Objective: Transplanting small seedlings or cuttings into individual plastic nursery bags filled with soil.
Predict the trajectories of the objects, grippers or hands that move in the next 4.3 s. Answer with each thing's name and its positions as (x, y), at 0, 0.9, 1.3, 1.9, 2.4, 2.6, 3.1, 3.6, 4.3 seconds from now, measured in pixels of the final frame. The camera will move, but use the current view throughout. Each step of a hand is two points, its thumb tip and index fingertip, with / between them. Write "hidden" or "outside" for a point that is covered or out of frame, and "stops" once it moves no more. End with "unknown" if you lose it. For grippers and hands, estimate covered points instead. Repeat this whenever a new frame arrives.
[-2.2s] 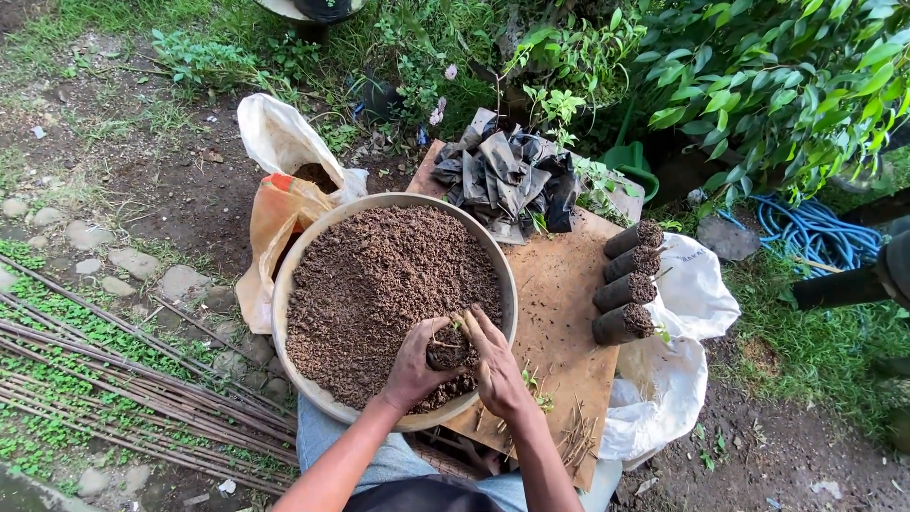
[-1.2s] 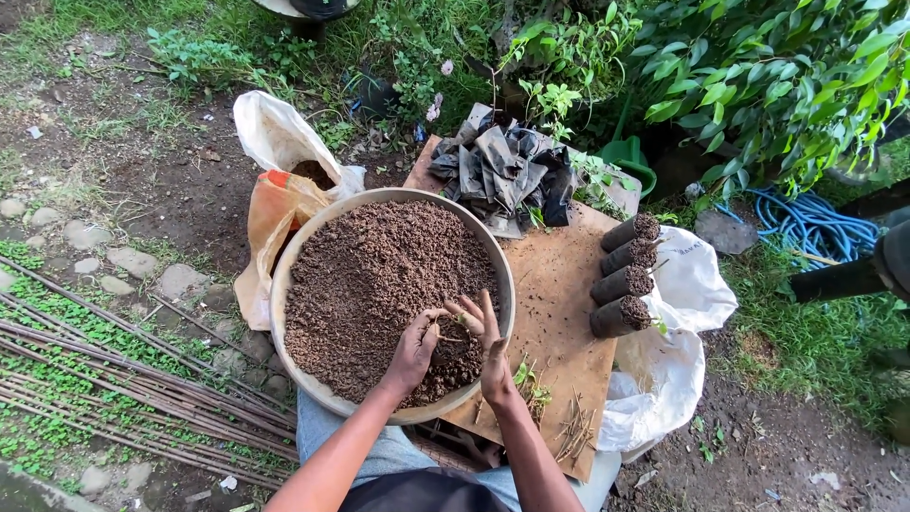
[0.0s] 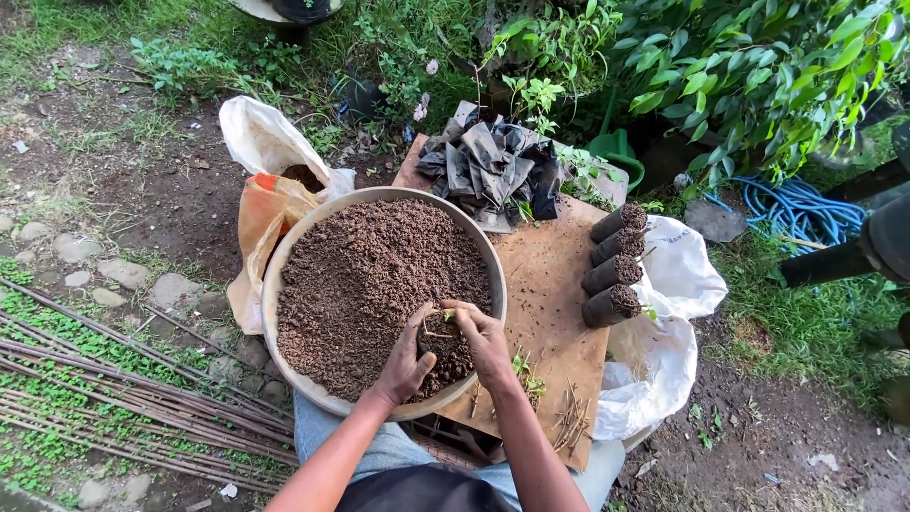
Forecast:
left hand: (435, 357)/(432, 305) (463, 357)/(434, 306) (462, 358)/(437, 315) (461, 358)/(437, 312) (461, 355)/(433, 307) (461, 350)/(430, 305) (447, 342)/(433, 309) (457, 362)/(434, 310) (462, 359)/(429, 314)
right hand: (458, 312)/(441, 310) (443, 305)/(435, 292) (440, 316)/(436, 294) (436, 327)/(434, 287) (443, 317)/(437, 288) (472, 309)/(451, 294) (460, 333)/(447, 309) (476, 320)/(444, 301) (447, 305)/(419, 297)

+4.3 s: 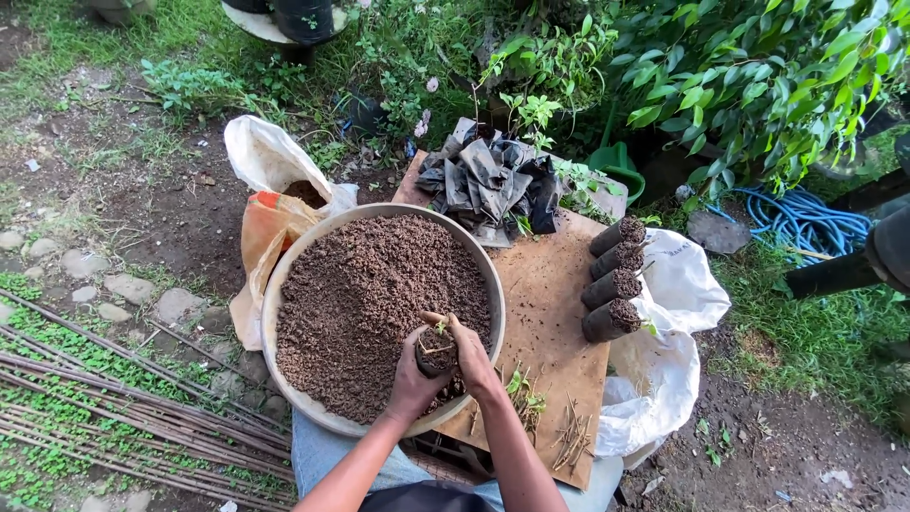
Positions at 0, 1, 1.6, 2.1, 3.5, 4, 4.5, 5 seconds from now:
left hand: (461, 373)/(428, 328) (423, 356)/(439, 326) (418, 344)/(443, 330) (429, 337)/(446, 327) (401, 342)/(440, 321) (402, 336)/(450, 328) (405, 356)/(435, 324) (400, 339)/(445, 327)
right hand: (445, 319)/(417, 312) (470, 337)/(442, 320) (459, 342)/(445, 321) (452, 344)/(445, 319) (487, 345)/(450, 314) (494, 339)/(450, 313) (494, 339)/(448, 313) (490, 336)/(439, 313)

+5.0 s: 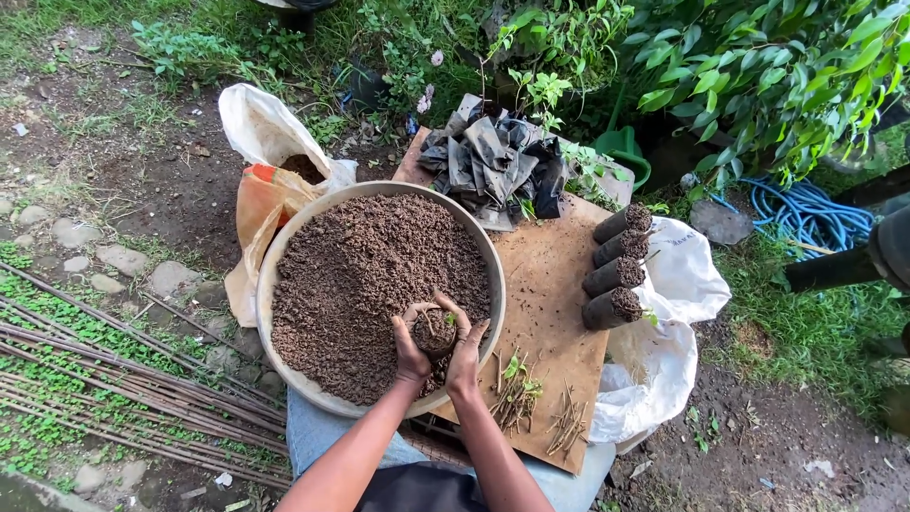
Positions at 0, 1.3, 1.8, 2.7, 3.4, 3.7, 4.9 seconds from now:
soil-filled black nursery bag with seedling: (434, 333) (441, 343) (441, 347) (435, 349) (441, 353) stops
left hand: (396, 322)/(442, 310) (413, 302)/(457, 319) (407, 330)/(450, 323) (414, 369)/(436, 318) (463, 372)/(449, 323) stops
right hand: (488, 321)/(437, 297) (483, 336)/(479, 322) (493, 330)/(445, 306) (454, 282)/(448, 276) (454, 311)/(451, 306) (456, 325)/(452, 309) (440, 330)/(443, 328)

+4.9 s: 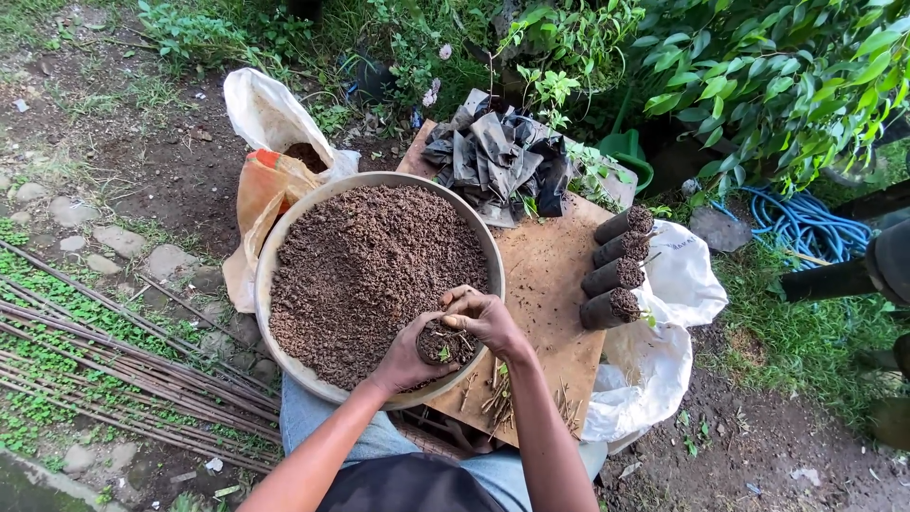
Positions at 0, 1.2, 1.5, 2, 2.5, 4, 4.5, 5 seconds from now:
left hand: (458, 370)/(445, 315) (459, 373)/(445, 321) (454, 366)/(445, 319) (454, 370)/(437, 316) (453, 371)/(438, 317) (458, 366)/(426, 311) (457, 365)/(436, 321) (457, 363)/(439, 323)
right hand: (440, 324)/(443, 322) (446, 297)/(425, 289) (447, 295)/(448, 279) (468, 313)/(462, 307) (459, 264)/(462, 239) (436, 320)/(427, 315) (446, 323)/(443, 319) (443, 330)/(445, 323)

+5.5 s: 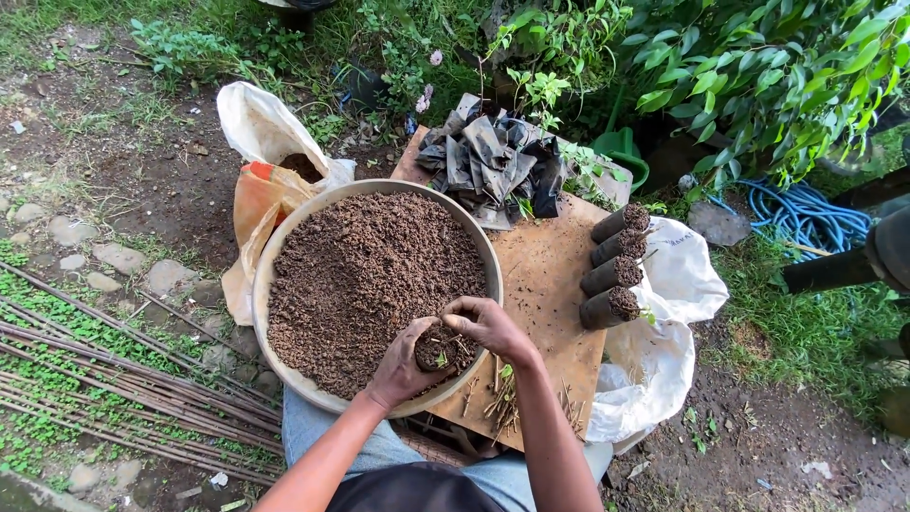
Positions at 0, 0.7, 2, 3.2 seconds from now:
left hand: (455, 368)/(434, 326) (456, 368)/(425, 310) (455, 372)/(431, 322) (453, 376)/(443, 319)
right hand: (440, 326)/(439, 320) (436, 330)/(435, 314) (420, 271)/(423, 264) (425, 338)/(426, 330)

